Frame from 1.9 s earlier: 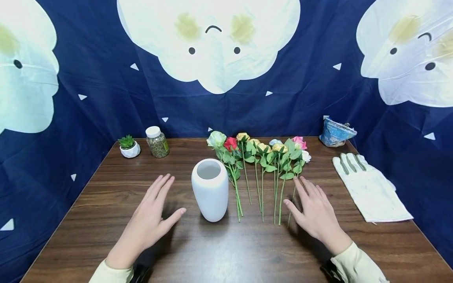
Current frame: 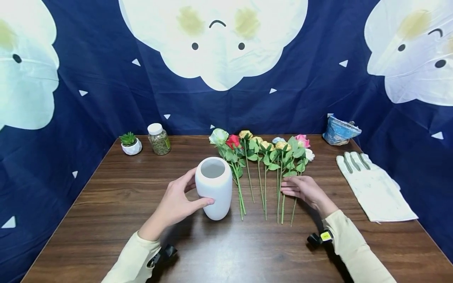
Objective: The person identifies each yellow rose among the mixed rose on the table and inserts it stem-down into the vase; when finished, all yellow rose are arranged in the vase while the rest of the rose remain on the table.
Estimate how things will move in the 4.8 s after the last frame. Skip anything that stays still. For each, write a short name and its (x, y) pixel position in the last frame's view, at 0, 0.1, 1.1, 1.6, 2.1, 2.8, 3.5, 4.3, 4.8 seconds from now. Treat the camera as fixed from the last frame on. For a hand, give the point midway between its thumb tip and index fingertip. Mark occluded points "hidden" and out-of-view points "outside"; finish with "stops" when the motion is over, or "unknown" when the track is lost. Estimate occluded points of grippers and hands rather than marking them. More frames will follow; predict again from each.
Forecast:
large open yellow rose: (281, 171) (281, 171) (282, 171) (285, 166) (297, 155) (318, 150) (320, 147) (316, 147) (308, 136)
right hand: (281, 180) (279, 181) (274, 180) (276, 176) (284, 166) (299, 155) (301, 152) (295, 152) (284, 143)

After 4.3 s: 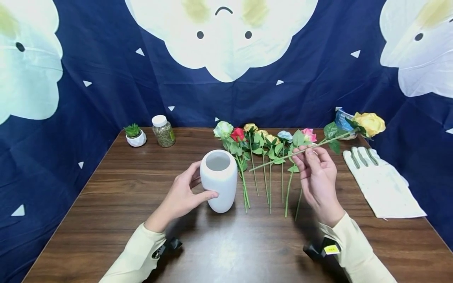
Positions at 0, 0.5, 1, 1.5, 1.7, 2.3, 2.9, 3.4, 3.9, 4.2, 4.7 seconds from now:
large open yellow rose: (326, 141) (318, 131) (303, 122) (292, 122) (287, 121) (245, 123) (235, 123) (225, 124) (221, 131) (213, 139) (214, 154)
right hand: (302, 147) (292, 138) (268, 138) (252, 142) (247, 144) (218, 160) (214, 160) (209, 162) (208, 165) (208, 167) (212, 171)

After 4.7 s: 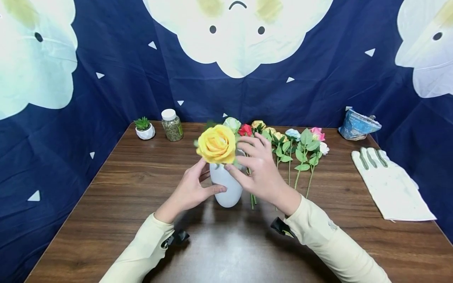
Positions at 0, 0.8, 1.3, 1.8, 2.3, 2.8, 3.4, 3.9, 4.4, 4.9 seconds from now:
tall yellow rose: (278, 154) (278, 154) (278, 154) (278, 154) (278, 154) (278, 154) (278, 154) (286, 163) (289, 160) (301, 154)
right hand: (222, 165) (319, 133) (308, 133) (294, 147) (290, 153) (287, 158) (274, 168) (273, 169) (273, 167) (275, 161)

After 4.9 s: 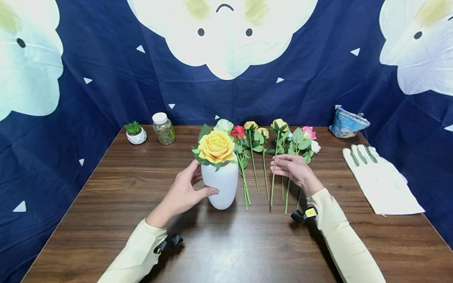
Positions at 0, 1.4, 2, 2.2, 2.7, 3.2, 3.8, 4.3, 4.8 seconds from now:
tall yellow rose: (276, 151) (312, 139) (321, 138) (321, 136) (321, 132) (319, 131) (320, 129) (323, 129) (326, 130)
right hand: (267, 161) (292, 144) (300, 140) (300, 139) (298, 136) stops

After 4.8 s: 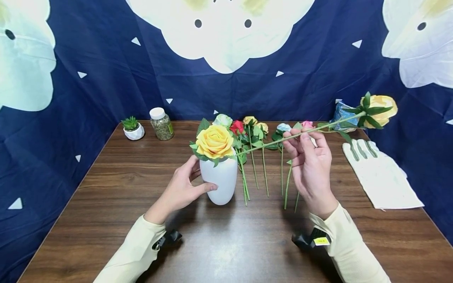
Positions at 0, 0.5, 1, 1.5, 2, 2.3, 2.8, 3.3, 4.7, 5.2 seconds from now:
tall yellow rose: (328, 126) (327, 126) (327, 121) (308, 108) (292, 106) (274, 112) (267, 122) (257, 123) (253, 131) (253, 131)
right hand: (298, 130) (294, 132) (282, 132) (261, 131) (241, 139) (232, 148) (227, 152) (224, 156) (291, 132) (286, 138)

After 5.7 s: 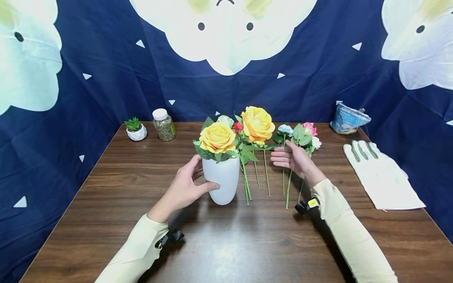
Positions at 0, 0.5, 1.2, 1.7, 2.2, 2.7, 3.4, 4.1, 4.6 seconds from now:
small yellow rose: (265, 152) (265, 152) (265, 152) (265, 152) (267, 150) (274, 142) (286, 135) (308, 131) (318, 127)
right hand: (275, 145) (267, 150) (261, 152) (258, 155) (258, 155) (265, 149) (277, 143) (292, 134) (304, 129)

